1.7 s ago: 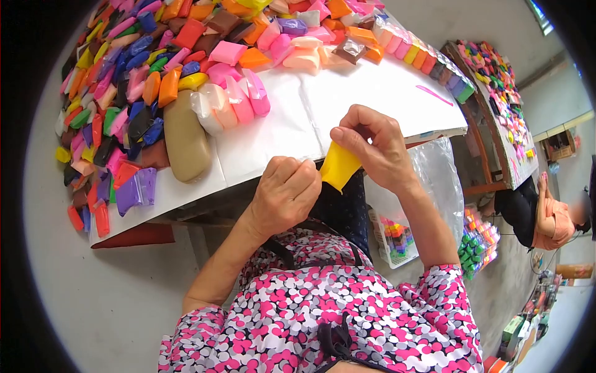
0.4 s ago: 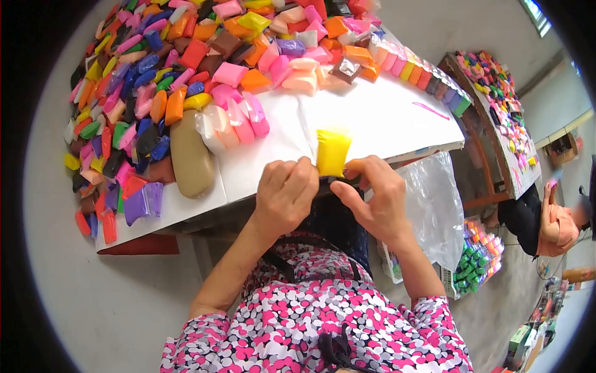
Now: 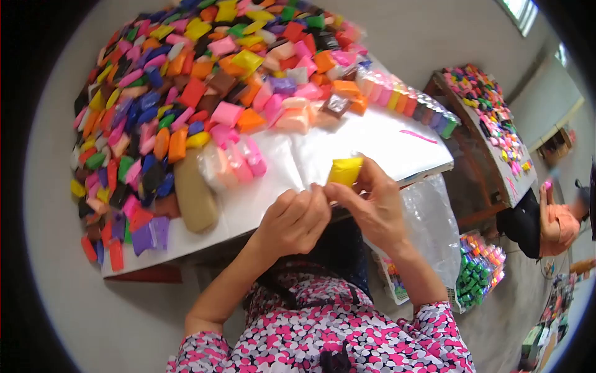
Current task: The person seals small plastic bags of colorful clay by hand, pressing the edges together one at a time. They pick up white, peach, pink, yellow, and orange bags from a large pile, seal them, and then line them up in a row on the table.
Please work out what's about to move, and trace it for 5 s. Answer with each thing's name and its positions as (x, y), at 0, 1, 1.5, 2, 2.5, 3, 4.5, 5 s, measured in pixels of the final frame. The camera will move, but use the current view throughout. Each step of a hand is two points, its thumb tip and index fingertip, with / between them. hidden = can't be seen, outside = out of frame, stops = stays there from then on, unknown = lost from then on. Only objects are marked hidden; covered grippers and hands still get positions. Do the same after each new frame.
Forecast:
yellow clay bag: (345, 173) (271, 142) (267, 143) (268, 147) (266, 148) (268, 150) stops
orange clay bag: (250, 121) (250, 121) (250, 121) (250, 121) (250, 121) (250, 121) (255, 79) (326, 185)
left hand: (320, 205)/(318, 197) (289, 194)/(286, 182) (280, 185)/(277, 177) (276, 179)/(273, 172) (273, 186)/(270, 179) (269, 193)/(266, 185) (266, 195)/(267, 185) (317, 204)/(310, 181)
right hand: (326, 186)/(345, 164) (277, 157)/(272, 132) (276, 159)/(266, 135) (279, 162)/(269, 139) (276, 167)/(268, 140) (277, 168)/(273, 140) (274, 80)/(269, 67) (337, 170)/(322, 170)

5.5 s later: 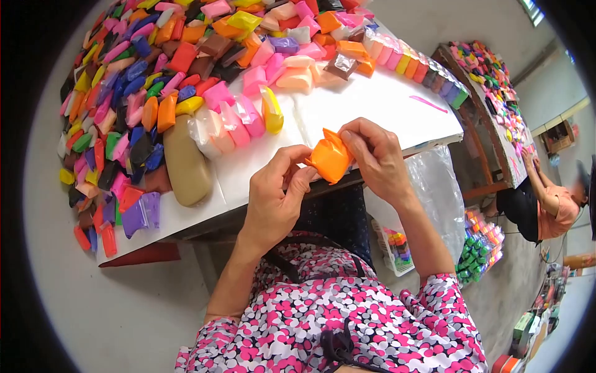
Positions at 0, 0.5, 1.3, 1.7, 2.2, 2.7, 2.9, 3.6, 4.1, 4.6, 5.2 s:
orange clay bag: (331, 157) (326, 147) (326, 154) (333, 154) (332, 156) (329, 153) (330, 152) (325, 149) (317, 144) (346, 145) (347, 151)
left hand: (311, 169)/(311, 154) (306, 160)/(304, 162) (313, 166)/(308, 168) (316, 172)/(315, 169) (313, 178)/(315, 167) (310, 177)/(311, 165) (308, 172)/(309, 163) (305, 168)/(304, 163) (304, 167)/(305, 161) (304, 171)/(304, 160) (325, 164)/(326, 157)
right hand: (346, 134)/(342, 137) (348, 125)/(348, 129) (340, 172)/(351, 175) (344, 178)/(353, 182) (326, 131)/(333, 134) (323, 126)/(330, 136) (329, 122)/(335, 133) (338, 128)/(345, 134) (326, 162)/(344, 171) (352, 165)/(364, 172) (363, 138)/(373, 128)

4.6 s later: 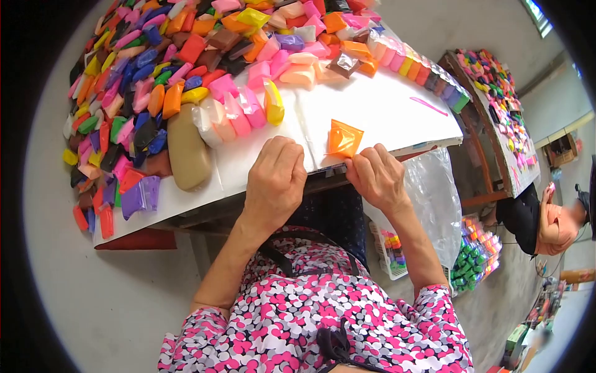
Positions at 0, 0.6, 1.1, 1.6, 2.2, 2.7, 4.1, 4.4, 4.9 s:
orange clay bag: (344, 139) (344, 145) (342, 142) (286, 94) stops
red clay bag: (191, 48) (191, 48) (191, 48) (191, 48) (191, 48) (191, 48) (189, 52) (212, 31) (323, 129)
left hand: (301, 162)/(301, 151) (322, 157)/(323, 150) (314, 155)/(314, 143) (290, 151)/(289, 141) (291, 152)/(293, 145) (290, 151)/(293, 146) (295, 160)/(292, 148) (288, 155)/(285, 140) (311, 155)/(302, 138)
right hand: (349, 159)/(360, 167) (361, 134)/(372, 125) (332, 162)/(330, 122) (290, 113)/(284, 88) (289, 113)/(282, 89) (291, 115)/(282, 82) (195, 45)/(174, 33) (215, 46)/(213, 18) (316, 136)/(322, 117)

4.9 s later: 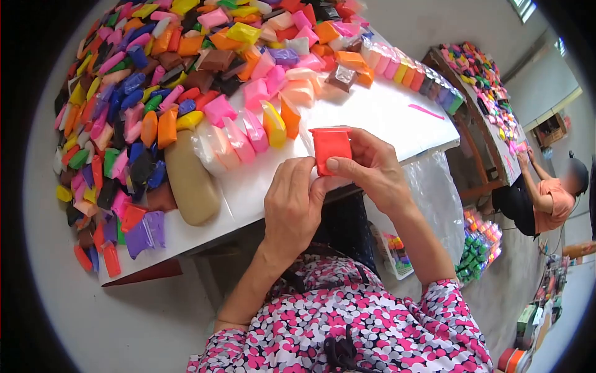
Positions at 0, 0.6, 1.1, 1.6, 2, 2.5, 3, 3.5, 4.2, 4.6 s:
red clay bag: (332, 150) (336, 152) (331, 153) (338, 158) (338, 157) (343, 162) (346, 165) (376, 180) (371, 173) (368, 179)
left hand: (323, 179)/(313, 162) (322, 171)/(321, 167) (323, 168)/(321, 166) (323, 173)/(321, 172) (325, 177)/(320, 176) (324, 183)/(323, 184) (327, 186)/(330, 179) (351, 192)/(352, 187) (368, 194)/(358, 165) (363, 193)/(358, 170)
right hand: (328, 160)/(330, 137) (343, 148)/(353, 129) (347, 169)/(357, 164) (354, 175)/(365, 178) (351, 176)/(363, 177) (357, 184)/(367, 186) (358, 186)/(366, 189) (402, 196)/(369, 156) (373, 170)/(376, 162) (377, 160)/(373, 171)

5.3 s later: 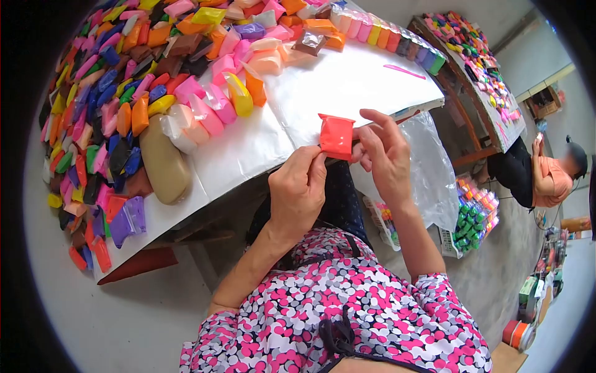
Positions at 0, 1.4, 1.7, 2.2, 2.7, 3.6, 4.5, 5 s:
red clay bag: (336, 136) (329, 159) (332, 160) (335, 168) (334, 171) (335, 173) (343, 177) (345, 182)
left hand: (323, 153)/(320, 150) (322, 152)/(338, 159) (324, 154)/(337, 161) (331, 160)/(338, 165) (340, 170)/(340, 174) (337, 169)/(339, 177) (352, 170)/(352, 178) (344, 158)/(345, 170)
right hand: (360, 128)/(358, 120) (350, 167)/(341, 151) (357, 151)/(356, 137) (352, 148)/(352, 150) (350, 149)/(351, 151) (355, 156)/(354, 152) (353, 156)/(355, 158) (349, 157)/(356, 158)

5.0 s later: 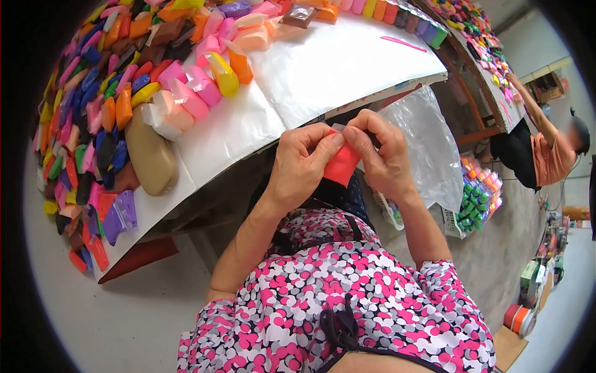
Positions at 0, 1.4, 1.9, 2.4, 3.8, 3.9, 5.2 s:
red clay bag: (341, 160) (352, 134) (342, 122) (315, 102) (346, 109) (341, 100) (254, 47)
left hand: (339, 134)/(341, 147) (308, 145)/(327, 162) (321, 144)/(318, 144) (308, 118)/(307, 120) (314, 127)/(312, 123) (305, 121)/(305, 114) (226, 126)/(221, 94)
right hand: (345, 133)/(352, 134) (361, 104)/(355, 113) (351, 91)/(345, 103) (342, 112)/(352, 111) (357, 153)/(362, 139) (362, 135)/(359, 111) (266, 74)/(255, 36)

